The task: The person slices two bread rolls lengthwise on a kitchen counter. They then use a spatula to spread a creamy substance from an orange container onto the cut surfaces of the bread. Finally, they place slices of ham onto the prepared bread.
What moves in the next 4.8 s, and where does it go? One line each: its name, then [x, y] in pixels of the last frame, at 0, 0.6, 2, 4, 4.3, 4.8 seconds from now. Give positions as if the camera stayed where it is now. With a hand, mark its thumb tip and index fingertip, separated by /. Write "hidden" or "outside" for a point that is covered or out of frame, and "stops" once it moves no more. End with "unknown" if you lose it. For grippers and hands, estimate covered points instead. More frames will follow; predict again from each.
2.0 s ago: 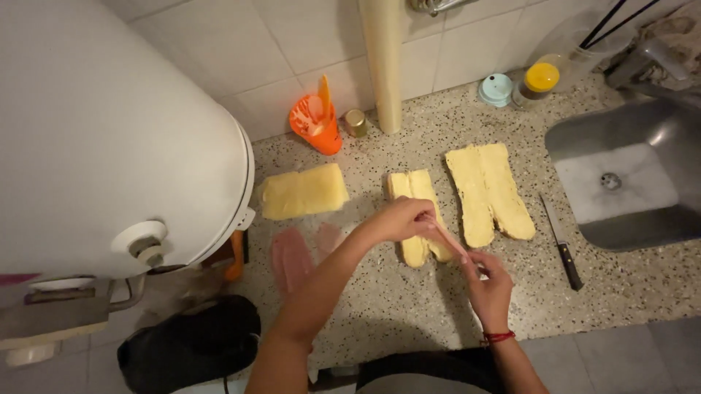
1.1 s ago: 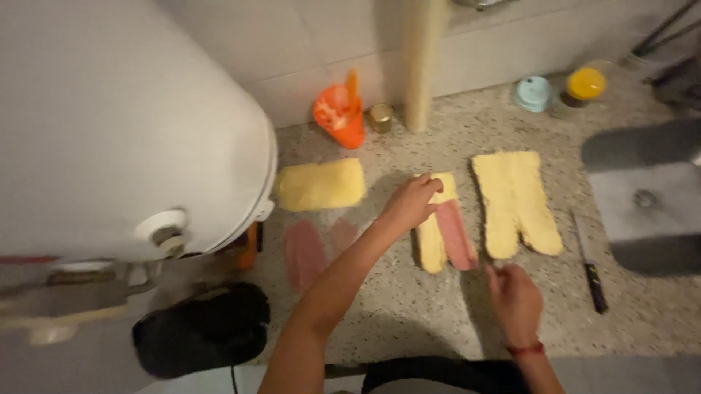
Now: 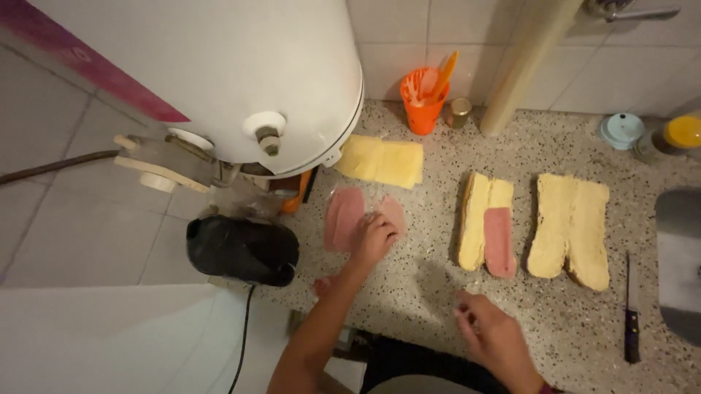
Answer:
small ham piece: [392, 214] [382, 198] [500, 202] [499, 194] stops
left hand: [397, 237]/[396, 231] [382, 185]/[384, 181] [504, 187]/[504, 185] [333, 247]/[338, 246] [351, 246]/[348, 239] [346, 255]/[355, 236]
right hand: [458, 316]/[456, 296] [386, 286]/[384, 258] [499, 212]/[507, 213] [535, 263]/[571, 243] [487, 289]/[501, 263] [476, 318]/[483, 293]

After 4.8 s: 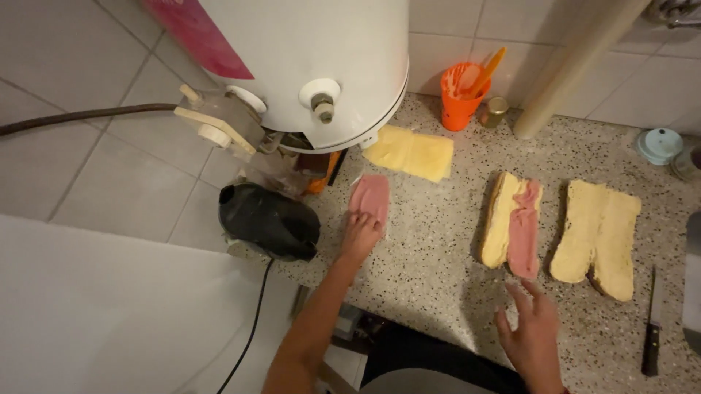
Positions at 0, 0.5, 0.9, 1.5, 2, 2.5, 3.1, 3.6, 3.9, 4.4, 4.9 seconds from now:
pink ham slice: [370, 202] [370, 206] [371, 201] [526, 237] [578, 248] [631, 270] [618, 261] stops
left hand: [367, 239]/[378, 222] [358, 205]/[362, 190] [363, 174]/[364, 162] [533, 241]/[547, 198] [580, 221]/[590, 203] [626, 236]/[625, 238] [635, 224]/[655, 205] [405, 199]/[405, 200] [378, 230]/[376, 212] [379, 223]/[375, 219] [362, 204]/[359, 201]
right hand: [498, 310]/[509, 285] [410, 286]/[403, 260] [421, 279]/[417, 256] [554, 251]/[533, 238] [596, 279]/[617, 265] [651, 293]/[657, 289] [681, 297]/outside [623, 326]/[628, 315] [438, 272]/[434, 258] [392, 271]/[384, 245] [382, 265]/[382, 240]

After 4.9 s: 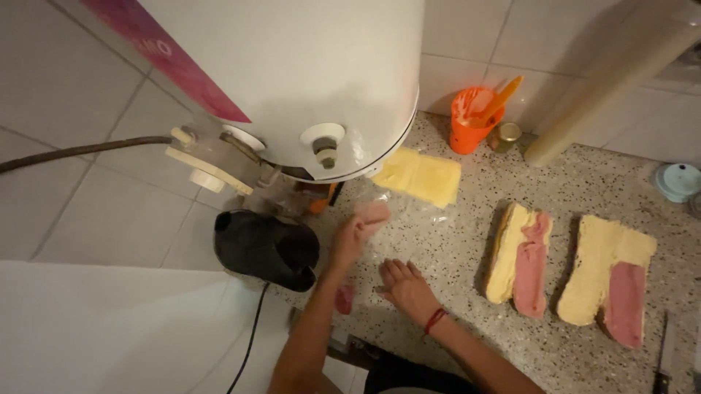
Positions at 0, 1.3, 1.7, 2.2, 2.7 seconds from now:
thin pale ham slice: [371, 219] [534, 269] [590, 291] [642, 285] [632, 266]
left hand: [362, 233]/[359, 229] [539, 234]/[560, 221] [575, 264]/[602, 266] [677, 253]/[686, 257] [652, 235]/[691, 230]
right hand: [380, 295]/[382, 268] [558, 299]/[587, 279] [614, 317]/[627, 308] [671, 308]/[673, 305] [664, 281]/[673, 295]

